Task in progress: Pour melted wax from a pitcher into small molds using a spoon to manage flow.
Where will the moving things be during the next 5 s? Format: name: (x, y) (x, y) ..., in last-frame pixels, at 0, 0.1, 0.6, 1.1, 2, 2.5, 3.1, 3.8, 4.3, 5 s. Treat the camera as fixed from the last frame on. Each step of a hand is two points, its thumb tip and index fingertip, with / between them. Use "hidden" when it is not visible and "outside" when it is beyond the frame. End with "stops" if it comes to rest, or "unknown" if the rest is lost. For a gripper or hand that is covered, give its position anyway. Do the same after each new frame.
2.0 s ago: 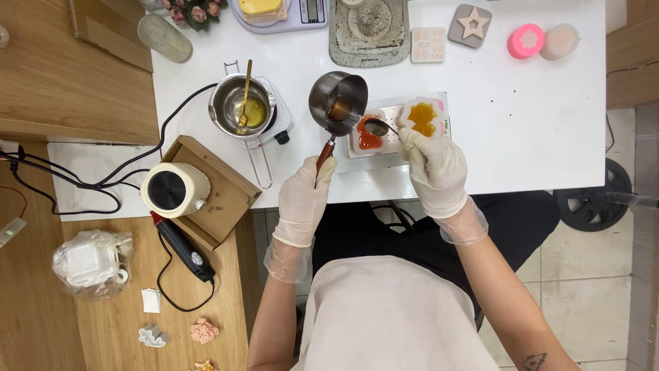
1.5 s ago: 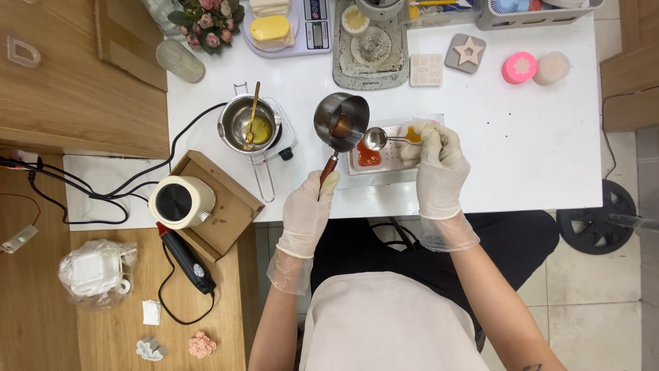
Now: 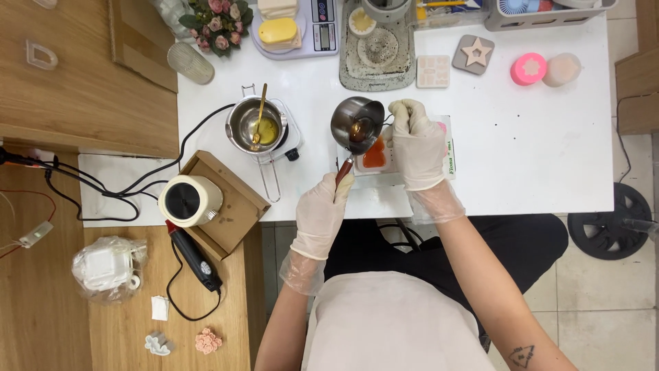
steel spoon with wire handle: (371, 127) (372, 125) (374, 129) (393, 146) (396, 149) (379, 124) (378, 131) (374, 133) (374, 130) (377, 122)
right hand: (393, 107)/(391, 106) (399, 106)/(392, 107) (412, 110)/(402, 112) (428, 134)/(417, 134) (434, 138)/(427, 137) (413, 106)/(406, 106) (403, 99)/(395, 108) (398, 95)/(393, 96) (397, 91)/(390, 96) (398, 98)/(397, 98)

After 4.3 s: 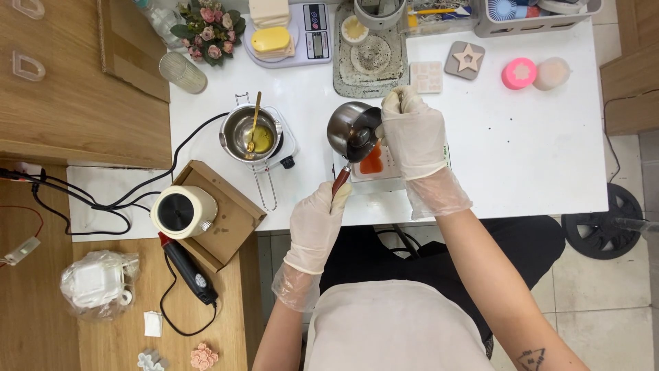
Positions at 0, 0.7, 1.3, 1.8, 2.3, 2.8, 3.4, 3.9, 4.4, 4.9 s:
steel spoon with wire handle: (369, 134) (371, 126) (370, 117) (365, 121) (364, 124) (364, 129) (363, 132) (363, 135) (365, 137) (370, 142)
right hand: (390, 94)/(383, 100) (392, 101)/(391, 100) (383, 98)/(385, 96) (378, 110)/(378, 107) (376, 111)/(378, 108) (381, 113)/(379, 112) (382, 112)/(381, 112) (385, 111)/(383, 113) (377, 100)/(376, 104) (384, 102)/(381, 109)

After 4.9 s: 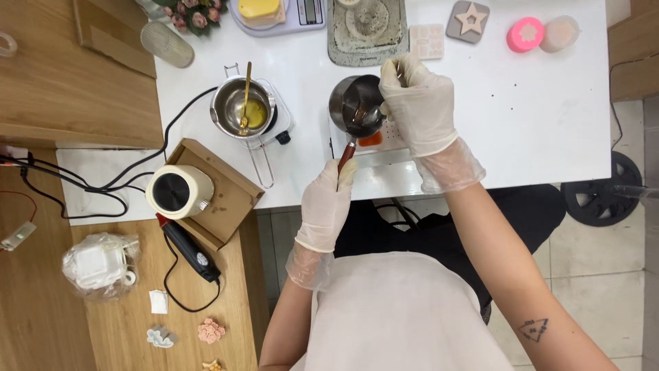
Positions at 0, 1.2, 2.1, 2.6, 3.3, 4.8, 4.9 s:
left hand: (354, 166)/(348, 170) (359, 168)/(352, 169) (345, 168)/(335, 166) stops
right hand: (385, 64)/(382, 72) (376, 62)/(377, 68) (390, 118)/(384, 104) (380, 91)/(379, 91) (395, 78)/(396, 79) (401, 86)/(396, 87) (408, 82)/(400, 85)

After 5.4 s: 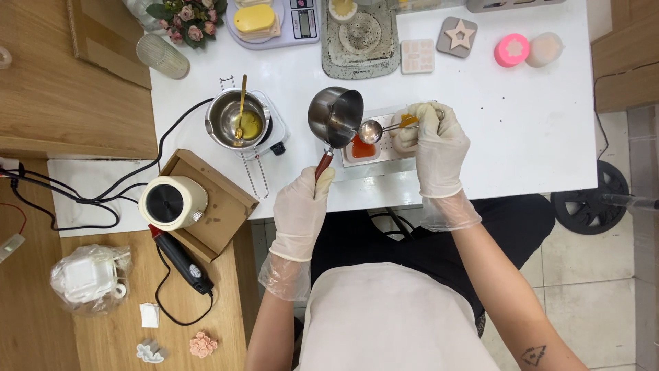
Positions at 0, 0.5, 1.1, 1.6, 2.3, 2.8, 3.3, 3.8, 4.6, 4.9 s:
steel pitcher with wooden handle: (336, 117) (333, 114) (335, 116) (337, 109) (339, 97) (329, 113) (338, 107) stops
steel spoon with wire handle: (384, 129) (377, 131) (379, 123) (357, 102) (358, 83) (352, 101) (364, 100) stops
left hand: (333, 174)/(320, 177) (332, 170)/(318, 177) (332, 171)/(318, 176) (327, 163)/(318, 168) (332, 155)/(329, 161) (324, 168)/(323, 173) (335, 167)/(332, 171) (333, 164)/(330, 168) stops
right hand: (426, 107)/(415, 110) (401, 139)/(400, 136) (425, 105)/(415, 105) (395, 84)/(383, 83) (402, 62)/(387, 64) (399, 73)/(385, 75) (410, 72)/(396, 75) (413, 66)/(399, 70) (410, 66)/(394, 69) (406, 67)/(393, 68)

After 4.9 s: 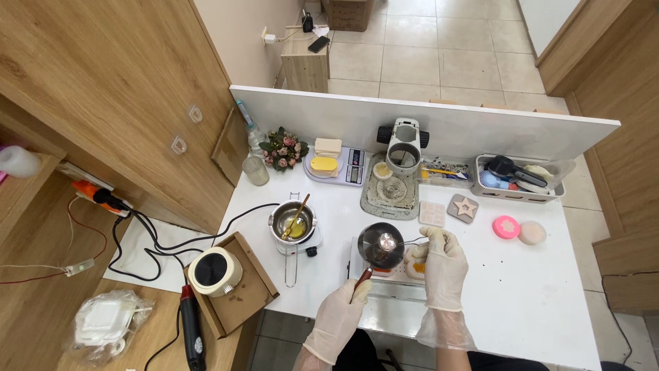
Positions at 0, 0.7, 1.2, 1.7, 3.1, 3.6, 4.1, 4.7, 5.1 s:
steel pitcher with wooden handle: (380, 246) (381, 250) (385, 250) (381, 245) (393, 247) (388, 249) (381, 233) stops
left hand: (369, 286)/(363, 298) (371, 291)/(360, 299) (372, 291)/(367, 295) (369, 285)/(367, 301) (380, 291)/(382, 305) (374, 291)/(374, 309) (370, 279)/(373, 295) (382, 282)/(385, 298) (382, 278)/(384, 293)
right hand: (433, 232)/(423, 231) (434, 234)/(425, 235) (435, 240)/(426, 240) (430, 239)/(421, 239) (429, 245)/(446, 227) outside (614, 357)/(611, 352) (529, 252)/(523, 254) unknown

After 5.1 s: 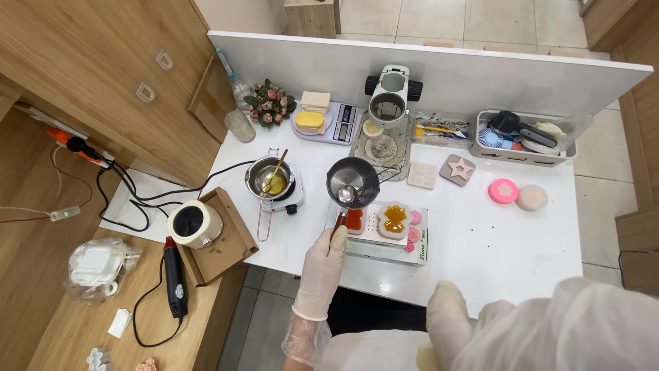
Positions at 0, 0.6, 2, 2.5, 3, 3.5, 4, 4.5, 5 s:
steel pitcher with wooden handle: (352, 184) (357, 197) (343, 200) (339, 195) (333, 193) (332, 195) (339, 199) (339, 198) (345, 205)
steel spoon with wire handle: (366, 185) (370, 200) (355, 201) (351, 199) (347, 194) (346, 195) (349, 200) (352, 199) (358, 206)
left hand: (344, 231)/(347, 246) (344, 242)/(347, 255) (335, 243)/(348, 242) (325, 238)/(342, 241) (316, 235)/(338, 240) (318, 236)/(338, 241) (323, 240)/(345, 245) (323, 241)/(344, 245) (330, 250)/(346, 252)

